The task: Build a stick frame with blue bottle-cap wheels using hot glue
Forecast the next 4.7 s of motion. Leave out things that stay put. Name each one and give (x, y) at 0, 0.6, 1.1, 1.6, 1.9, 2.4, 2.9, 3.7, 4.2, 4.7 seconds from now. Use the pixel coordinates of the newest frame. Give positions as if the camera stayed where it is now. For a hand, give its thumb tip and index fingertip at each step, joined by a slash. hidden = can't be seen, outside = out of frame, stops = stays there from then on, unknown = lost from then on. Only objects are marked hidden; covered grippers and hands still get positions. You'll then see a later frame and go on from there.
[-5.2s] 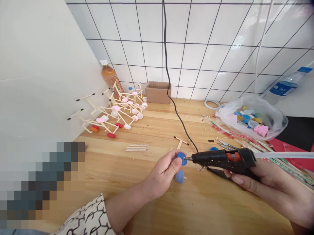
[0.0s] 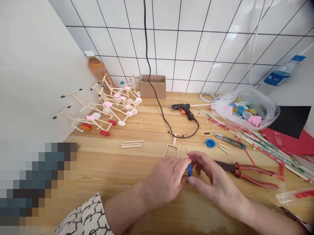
dark blue cap wheel on long stick axle: (189, 170) (191, 168) (191, 168) (193, 168) (193, 169) (193, 173) (195, 178) (193, 185) stops
left hand: (190, 177)/(194, 164) (191, 177)/(193, 164) (188, 175)/(193, 162) (185, 173)/(192, 165) (183, 174)/(191, 170) (184, 178)/(189, 177) (187, 185)/(188, 184) (187, 191)/(187, 192) stops
right hand: (190, 177)/(188, 157) (190, 173)/(189, 157) (192, 172)/(190, 157) (193, 173)/(191, 159) (194, 173)/(191, 161) (195, 177)/(190, 169) (197, 183)/(192, 175) (197, 190)/(190, 182) stops

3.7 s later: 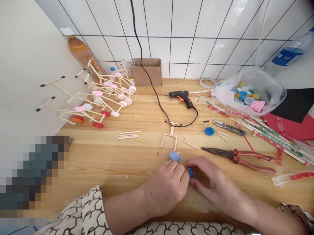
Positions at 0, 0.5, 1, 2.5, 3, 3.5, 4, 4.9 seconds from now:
right hand: (194, 177)/(188, 170) (194, 177)/(186, 169) (194, 177)/(185, 169) (196, 181)/(185, 169) (198, 177)/(184, 165) (198, 179)/(185, 163) (197, 178)/(187, 166) (193, 179)/(187, 172)

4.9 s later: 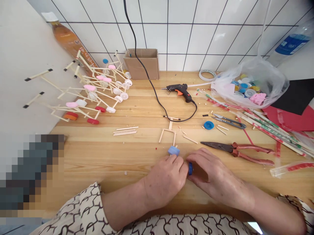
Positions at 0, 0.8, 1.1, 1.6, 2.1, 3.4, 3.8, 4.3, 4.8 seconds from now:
left hand: (181, 171)/(184, 171) (182, 171)/(184, 171) (181, 172)/(184, 171) (181, 173)/(184, 171) (180, 158)/(178, 161) (162, 133)/(162, 133) (162, 134)/(162, 134) (165, 134)/(164, 135) (176, 150)/(175, 151)
right hand: (192, 173)/(186, 166) (194, 173)/(184, 166) (193, 174)/(183, 165) (192, 176)/(184, 166) (211, 167)/(193, 153) (197, 145)/(194, 143) (197, 146)/(194, 145) (197, 180)/(193, 159) (197, 181)/(191, 165)

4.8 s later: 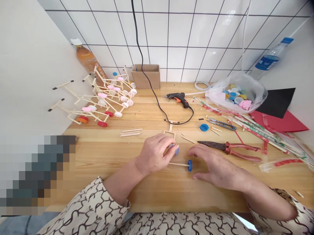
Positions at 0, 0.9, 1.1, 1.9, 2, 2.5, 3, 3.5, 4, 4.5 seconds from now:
dark blue cap wheel on long stick axle: (189, 165) (190, 165) (189, 166) (189, 166) (189, 166) (189, 166) (188, 163) (188, 162) (187, 159) (186, 154)
pale blue cap wheel on short axle: (176, 151) (176, 151) (176, 151) (176, 151) (176, 151) (176, 151) (176, 151) (174, 149) (172, 141) (157, 121)
left hand: (176, 146)/(175, 147) (175, 144)/(175, 146) (176, 147)/(177, 149) (183, 159)/(177, 163) (183, 160)/(178, 163) (184, 167)/(186, 161) (182, 157)/(181, 150) (177, 153)/(176, 143) (172, 142)/(173, 139) (158, 123)/(158, 119)
right hand: (194, 174)/(189, 160) (192, 171)/(187, 164) (192, 171)/(187, 164) (192, 171)/(186, 164) (192, 171)/(186, 164) (192, 171)/(189, 164) (191, 168)/(187, 163) (192, 167)/(187, 161) (191, 163)/(187, 159) (189, 159)/(186, 156)

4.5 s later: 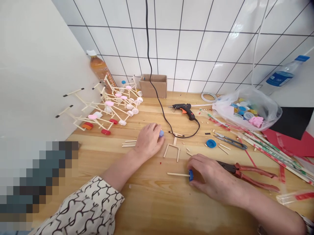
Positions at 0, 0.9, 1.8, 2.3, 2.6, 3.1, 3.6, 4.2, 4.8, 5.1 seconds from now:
left hand: (162, 136)/(162, 131) (186, 185)/(194, 176) (188, 180)/(189, 172) (188, 179)/(190, 171) (190, 179)/(190, 174) (191, 180)/(190, 172) (182, 175)/(183, 175) stops
right hand: (194, 181)/(191, 177) (193, 178)/(189, 174) (189, 180)/(191, 174) (191, 180)/(192, 173) (198, 177)/(191, 166) (191, 181)/(193, 175) (191, 180)/(190, 174) stops

